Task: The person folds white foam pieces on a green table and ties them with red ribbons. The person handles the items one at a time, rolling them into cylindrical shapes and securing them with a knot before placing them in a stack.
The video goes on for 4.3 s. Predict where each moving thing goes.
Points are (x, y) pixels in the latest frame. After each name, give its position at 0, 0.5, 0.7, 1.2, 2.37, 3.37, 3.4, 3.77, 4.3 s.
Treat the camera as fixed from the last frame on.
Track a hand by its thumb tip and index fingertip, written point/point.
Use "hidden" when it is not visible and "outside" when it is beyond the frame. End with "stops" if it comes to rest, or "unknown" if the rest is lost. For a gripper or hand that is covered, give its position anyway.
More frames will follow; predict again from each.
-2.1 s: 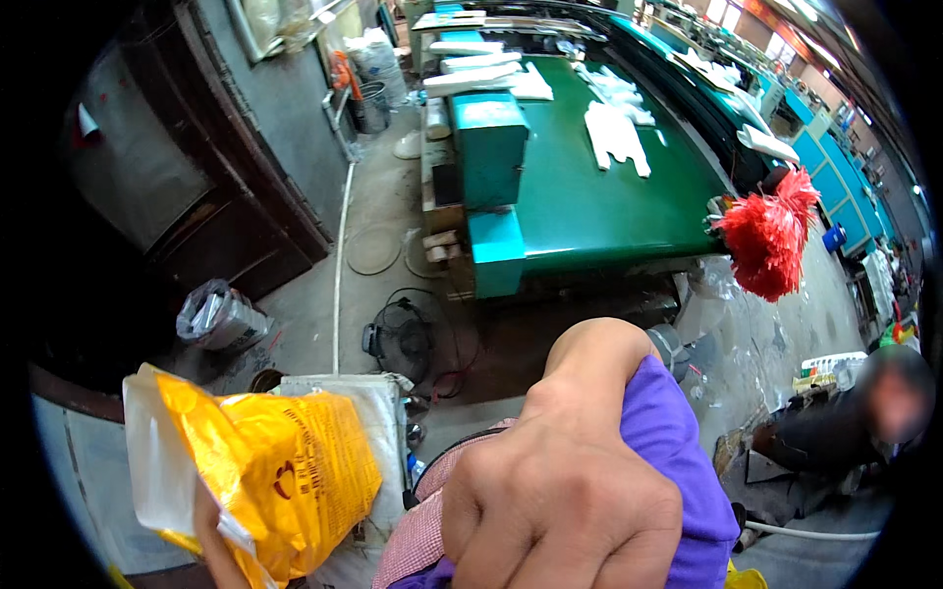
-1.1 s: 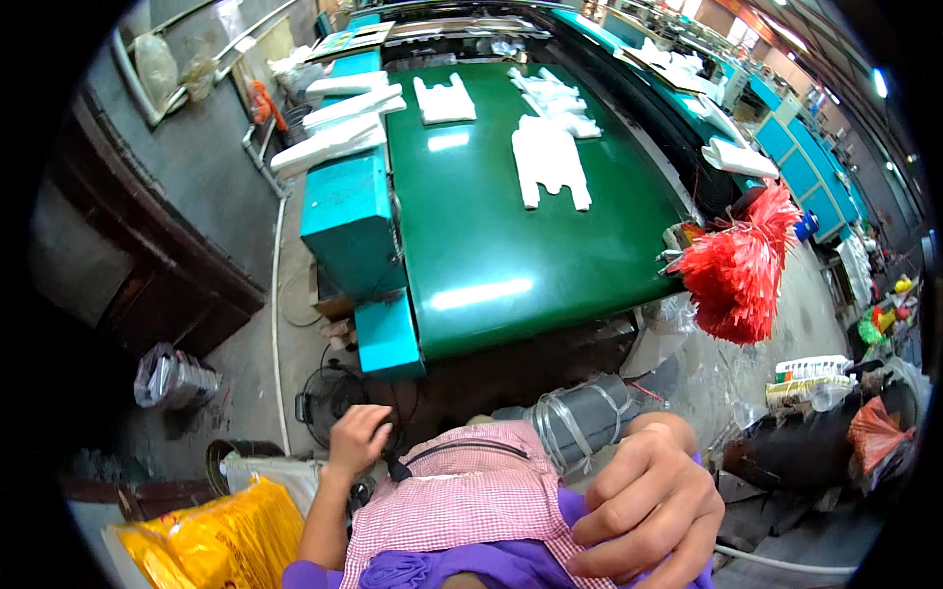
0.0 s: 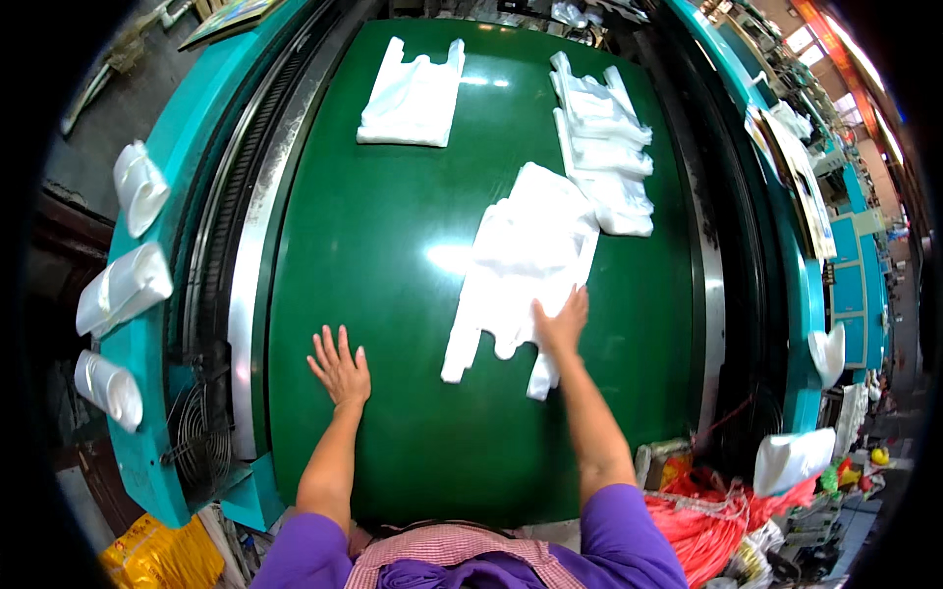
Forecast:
white plastic bag stack: (601, 115) (597, 117) (597, 124) (608, 305) (417, 350) (458, 473) (455, 478) (454, 483) (466, 480)
white plastic bag stack: (516, 280) (430, 237) (430, 237) (430, 237) hidden hidden hidden hidden hidden
right hand: (537, 304)/(579, 287) (585, 134)/(605, 111) (583, 154)/(606, 144) (593, 311)/(620, 310) (466, 355)/(475, 322) (463, 492)/(457, 482) (461, 500)/(456, 489) (498, 513)/(483, 501) (449, 487)/(454, 480)

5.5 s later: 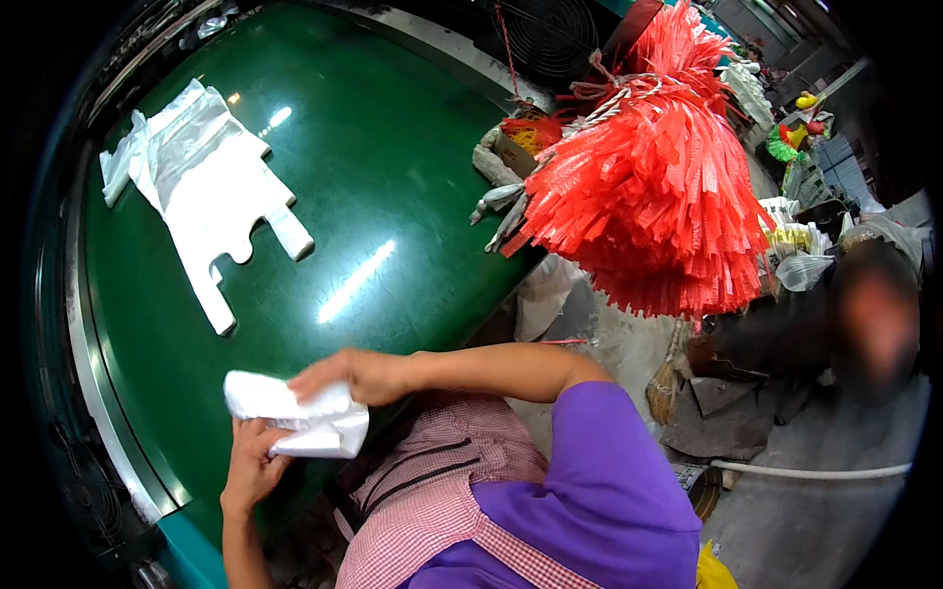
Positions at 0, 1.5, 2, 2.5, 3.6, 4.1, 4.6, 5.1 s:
white plastic bag stack: (299, 414) (301, 445) (312, 443) (298, 429) (301, 442) (146, 422) (124, 424) (124, 424)
white plastic bag stack: (221, 199) (221, 199) (221, 199) (221, 199) (221, 199) (225, 202) (282, 347) (270, 332)
red ribbon: hidden hidden (404, 294) (248, 356) (246, 419) (147, 395) (124, 406) (124, 406)
left hand: (292, 454)/(295, 432) (301, 467)/(295, 448) (307, 465)/(307, 438) (300, 420)/(297, 393) (220, 393)/(217, 394) (159, 435)/(131, 413) (338, 496)/(314, 454) (307, 383)/(296, 376)
right hand: (339, 402)/(301, 395) (363, 316)/(352, 314) (349, 402)/(331, 397) (307, 436)/(305, 437) (319, 465)/(299, 449) (213, 286)/(211, 272) (389, 412)/(337, 385) (338, 388)/(326, 384)

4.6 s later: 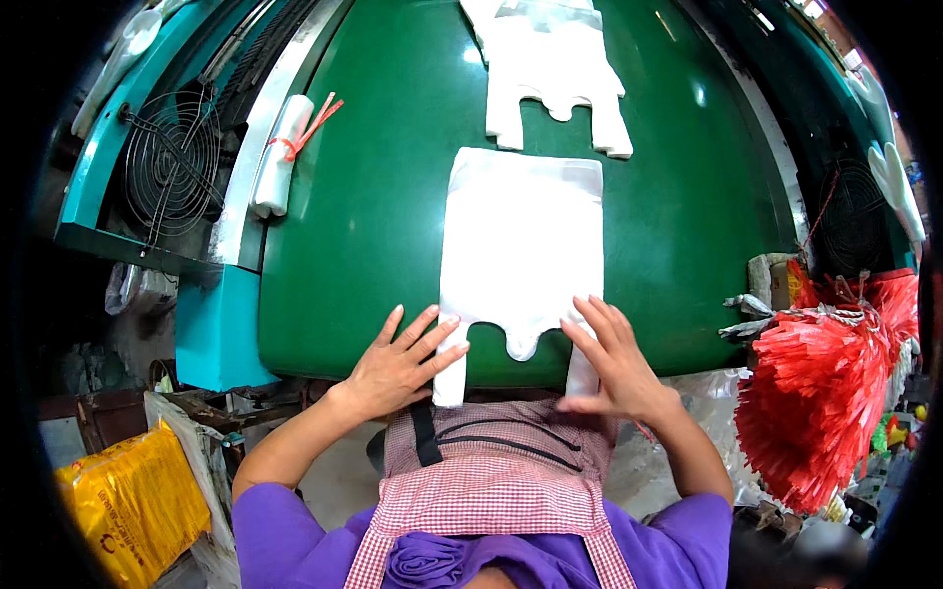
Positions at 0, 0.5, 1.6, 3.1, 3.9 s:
white plastic bag stack: (523, 247) (524, 227) (522, 237) (524, 343) (506, 327)
left hand: (436, 396)/(463, 350) (524, 295)/(519, 281) (499, 302)/(508, 285) (509, 346)/(506, 316) (514, 321)/(538, 294)
right hand: (568, 380)/(561, 325) (557, 327)/(550, 314) (566, 343)/(549, 311) (759, 334)/(745, 313) (535, 323)/(513, 323)

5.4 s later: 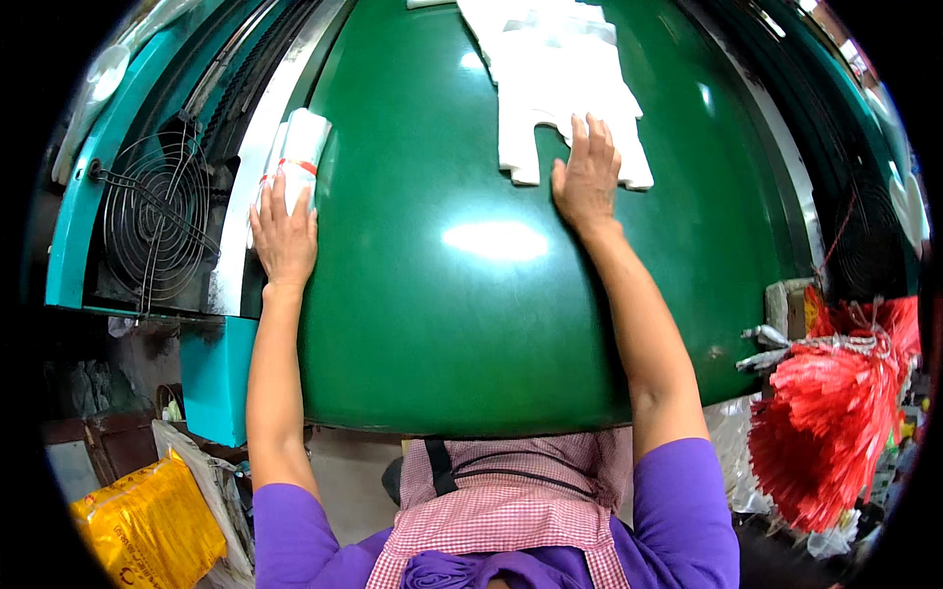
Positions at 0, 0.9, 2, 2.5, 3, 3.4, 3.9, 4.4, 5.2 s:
white plastic bag stack: (564, 88) (555, 302) (565, 284) (569, 290) (546, 350) (561, 385) (578, 381) (537, 430) (537, 371)
red ribbon: hidden hidden hidden hidden hidden hidden hidden (705, 354) (605, 283)
left hand: (310, 211)/(310, 176) (436, 427)/(466, 392) (536, 315)/(544, 292) (517, 341)/(530, 329) (518, 357)/(539, 347) (499, 404)/(526, 383) (528, 384)/(536, 345) (504, 418)/(512, 397) (523, 352)/(537, 333)
right hand: (556, 163)/(578, 123) (591, 428)/(588, 388) (547, 357)/(559, 303) (604, 367)/(582, 337) (588, 373)/(563, 351) (564, 424)/(572, 383) (746, 356)/(738, 337) (548, 396)/(532, 401) (544, 376)/(535, 365)

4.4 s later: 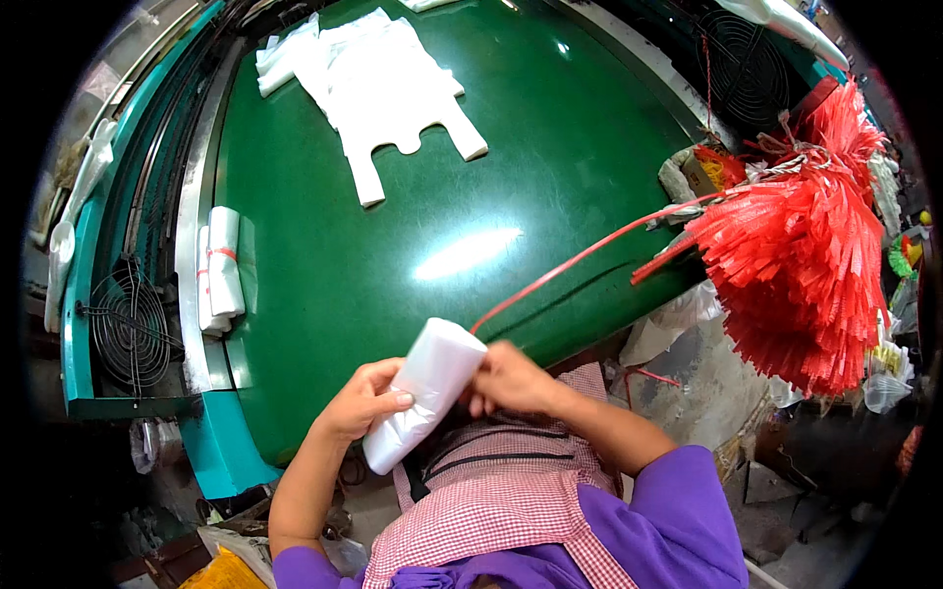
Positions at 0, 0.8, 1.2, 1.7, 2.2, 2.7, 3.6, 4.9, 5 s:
white plastic bag stack: (424, 392) (418, 341) (415, 345) (403, 358) (241, 244) (237, 237) stops
white plastic bag stack: (392, 96) (392, 96) (392, 96) (392, 96) (388, 96) (398, 250) (402, 284) (407, 319) (413, 317)
red ribbon: (575, 259) (436, 243) (393, 260) (379, 333) (239, 237) (237, 226) stops
left hand: (416, 397)/(425, 377) (419, 335)/(426, 315) (424, 335)/(419, 336) (370, 302)/(357, 295) (266, 284)/(257, 264) (413, 407)/(408, 348) (426, 374)/(433, 353) (401, 342)/(410, 328) (404, 331)/(413, 318)
right hand: (459, 365)/(450, 376) (446, 348)/(436, 343) (440, 320)/(427, 325) (434, 374)/(422, 346) (408, 163)/(416, 142) (473, 343)/(451, 300) (457, 337)/(441, 322) (481, 325)/(449, 322) (484, 321)/(450, 319)

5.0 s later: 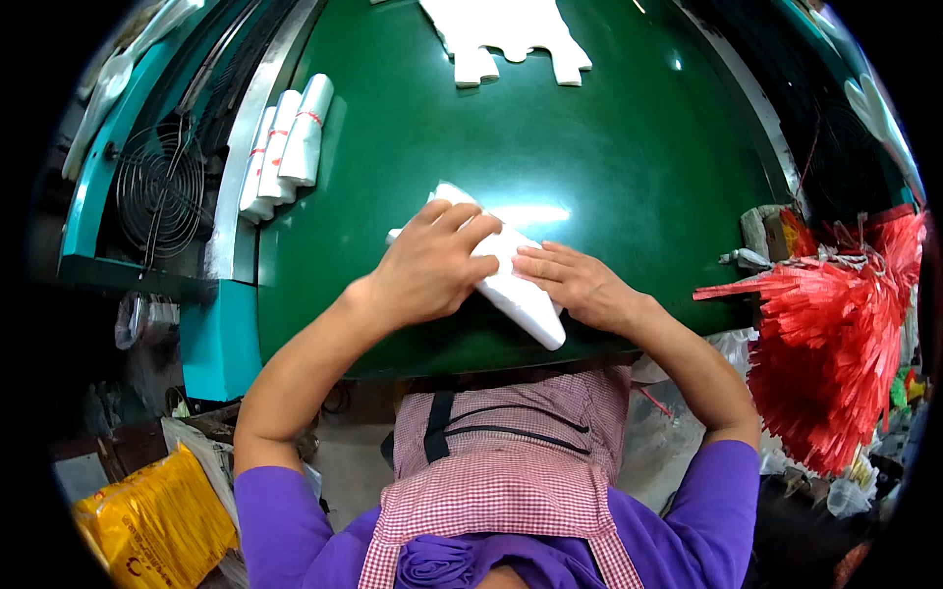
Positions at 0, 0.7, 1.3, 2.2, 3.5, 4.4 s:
white plastic bag stack: (486, 265) (523, 287) (482, 330) (505, 296) (353, 136) (325, 130)
white plastic bag stack: (508, 24) (508, 24) (508, 24) (508, 24) (508, 24) (505, 237)
red ribbon: hidden hidden (664, 255) (519, 278) (340, 153) (328, 125)
left hand: (470, 277)/(486, 267) (479, 282)/(483, 251) (452, 338)/(460, 313) (447, 273)/(456, 262) (334, 184)/(331, 148) (454, 391)/(469, 326)
right hand: (548, 292)/(517, 279) (527, 264)/(532, 249) (554, 279)/(549, 284) (492, 308)/(492, 296) (447, 142)/(449, 93) (465, 262)/(459, 213)

